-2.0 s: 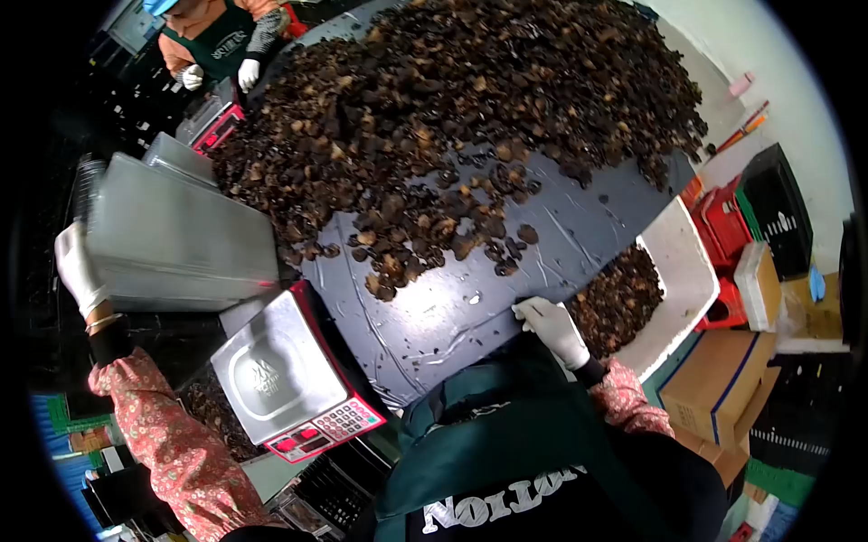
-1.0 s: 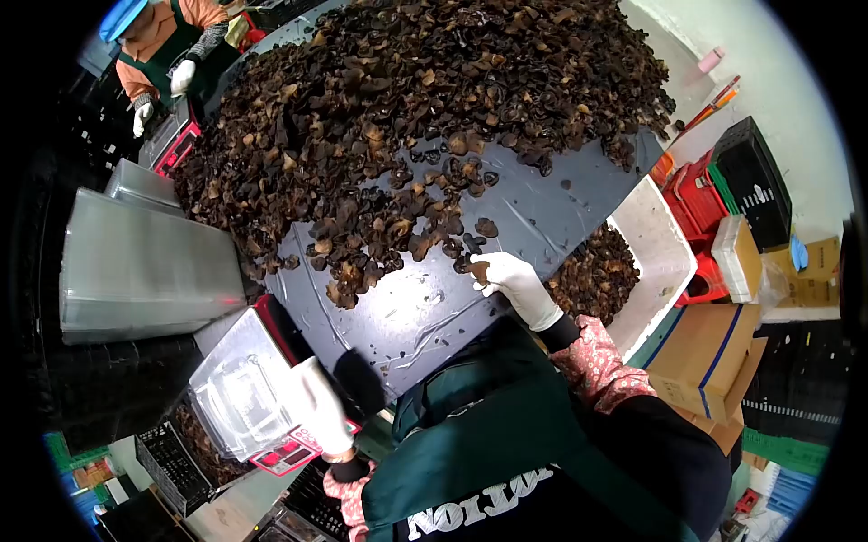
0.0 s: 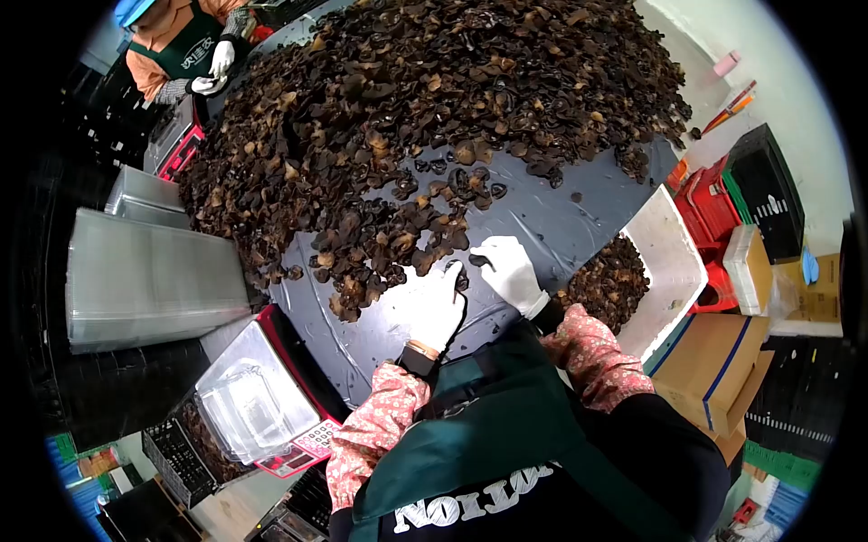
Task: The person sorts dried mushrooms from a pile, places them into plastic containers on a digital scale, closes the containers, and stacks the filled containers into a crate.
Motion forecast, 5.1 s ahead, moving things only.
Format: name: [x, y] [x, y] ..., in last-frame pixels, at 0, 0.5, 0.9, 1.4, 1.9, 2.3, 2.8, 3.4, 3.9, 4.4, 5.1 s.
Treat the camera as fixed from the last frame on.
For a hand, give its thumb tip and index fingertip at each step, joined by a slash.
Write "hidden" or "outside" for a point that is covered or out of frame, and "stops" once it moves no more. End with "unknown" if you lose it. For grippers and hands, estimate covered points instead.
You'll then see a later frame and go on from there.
handful of dried mushrooms: hidden hidden hidden [393, 290] [371, 329] [246, 418] [244, 401] [244, 396] [234, 397] [243, 407] [243, 407]
left hand: [453, 291]/[454, 265] [445, 286]/[442, 273] [431, 268]/[419, 248] [393, 286]/[396, 284] [340, 320]/[363, 305] [229, 430]/[229, 416] [258, 422]/[237, 417] [250, 417]/[237, 408] [252, 417]/[241, 406] [399, 313]/[398, 305] [433, 315]/[431, 309]
right hand: [485, 268]/[477, 249] [457, 250]/[463, 209] [462, 267]/[453, 257] [467, 225]/[462, 209] [447, 230]/[444, 209] [376, 269]/[369, 265] [228, 420]/[218, 405] [267, 393]/[256, 375] [399, 347]/[402, 345] [458, 235]/[457, 208] [456, 222]/[453, 212]

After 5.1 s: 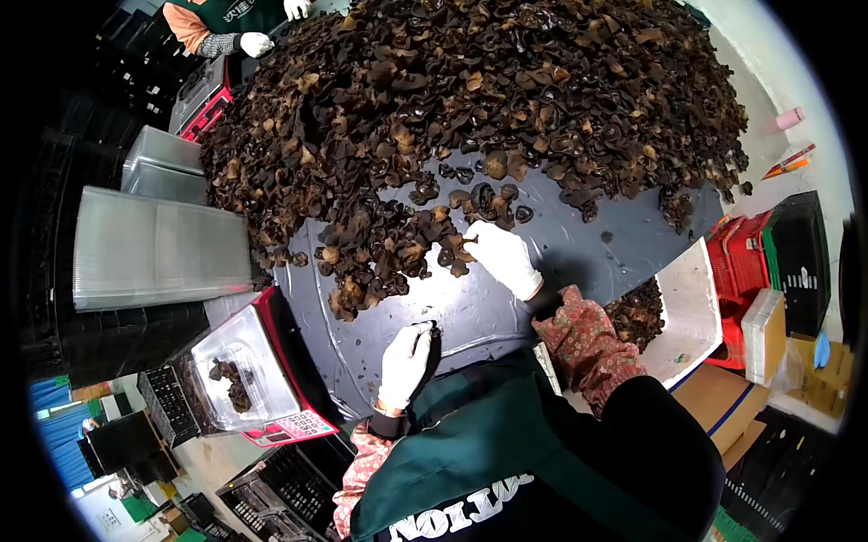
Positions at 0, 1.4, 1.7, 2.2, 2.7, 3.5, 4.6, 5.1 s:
flat brown mushroom piece: hidden [465, 263] [444, 285] hidden hidden hidden hidden hidden
left hand: [426, 336]/[427, 328] [432, 290]/[442, 280] [436, 292]/[444, 283] [444, 241]/[440, 218] [434, 293]/[437, 280] [414, 303]/[425, 281] [409, 301]/[418, 286] [403, 298]/[421, 293]
right hand: [470, 244]/[469, 232] [470, 262]/[466, 259] [456, 277]/[450, 270] [555, 279]/[552, 268] [460, 210]/[449, 190] [434, 232]/[432, 211] [459, 223]/[454, 207] [440, 228]/[427, 219]

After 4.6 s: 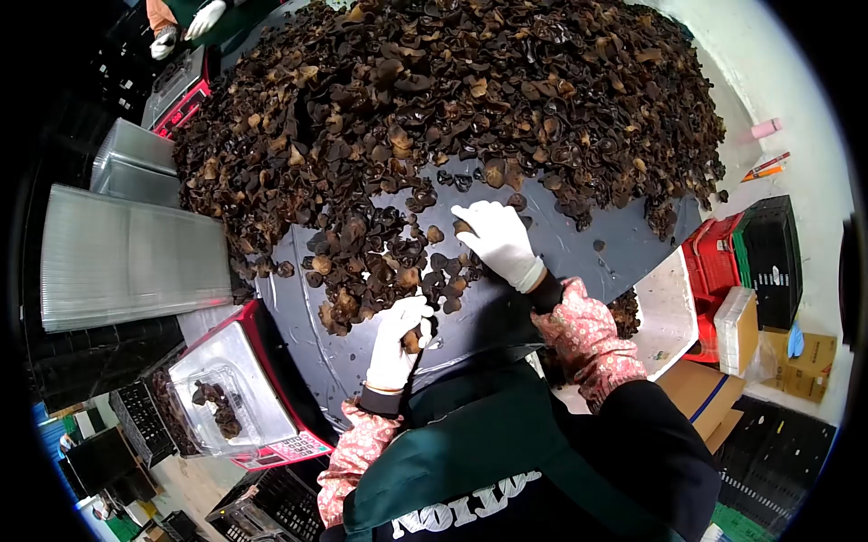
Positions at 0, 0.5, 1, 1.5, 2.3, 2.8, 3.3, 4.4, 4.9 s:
handful of dried mushrooms: [412, 339] [414, 341] [421, 339] [210, 434] hidden hidden hidden hidden hidden
handful of dark mushrooms: hidden hidden hidden hidden hidden hidden hidden [463, 276] [541, 254]
left hand: [413, 314]/[421, 298] [407, 311]/[425, 305] [407, 312]/[427, 311] [188, 429]/[195, 416] [427, 321]/[421, 298] [418, 311]/[416, 309] [407, 316]/[409, 294] [438, 323]/[438, 303] [483, 307]/[478, 284]
right hand: [462, 233]/[458, 216] [441, 237]/[429, 227] [437, 317]/[426, 298] [488, 230]/[498, 196] [491, 253]/[495, 248] [477, 296]/[474, 272] [446, 268]/[438, 244] [469, 291]/[465, 282] [534, 245]/[532, 227]

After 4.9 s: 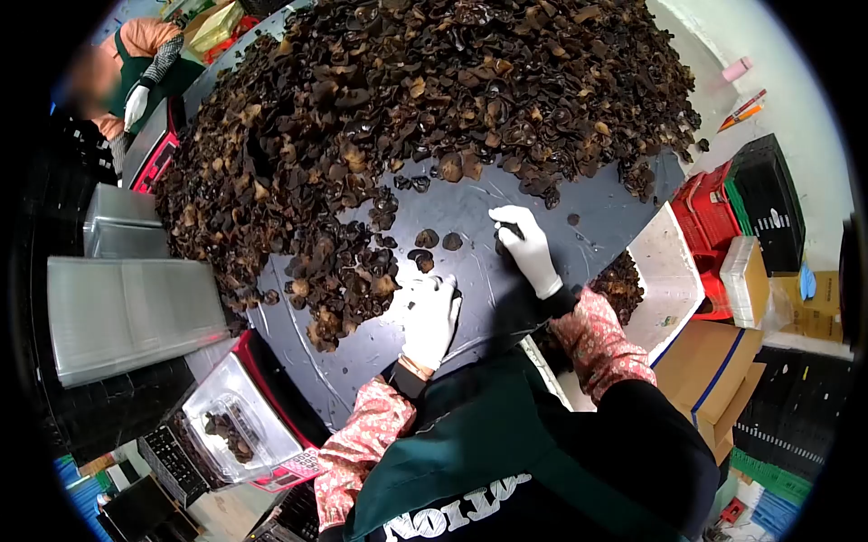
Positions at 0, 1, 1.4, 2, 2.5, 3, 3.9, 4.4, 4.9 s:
small bunch of brown mushrooms: hidden [411, 273] [216, 455] hidden hidden hidden hidden hidden hidden
handful of dark mushrooms: [507, 240] [455, 212] [312, 369] [224, 469] [220, 444] hidden hidden hidden hidden
tan mushroom piece: hidden hidden hidden hidden hidden hidden hidden [316, 361] [320, 389]
left hand: [459, 303]/[450, 281] [403, 292]/[399, 284] [221, 457]/[212, 452] [242, 468]/[212, 472] [242, 452]/[219, 449] [246, 451]/[222, 443] [325, 336]/[311, 328] [315, 366]/[313, 366] [298, 383]/[309, 381]
right hand: [499, 231]/[492, 214] [436, 224]/[433, 222] [292, 362]/[292, 360] [226, 472]/[216, 466] [214, 439]/[210, 432] [194, 422]/[192, 414] [475, 293]/[469, 277] [399, 277]/[381, 260] [348, 335]/[334, 324]

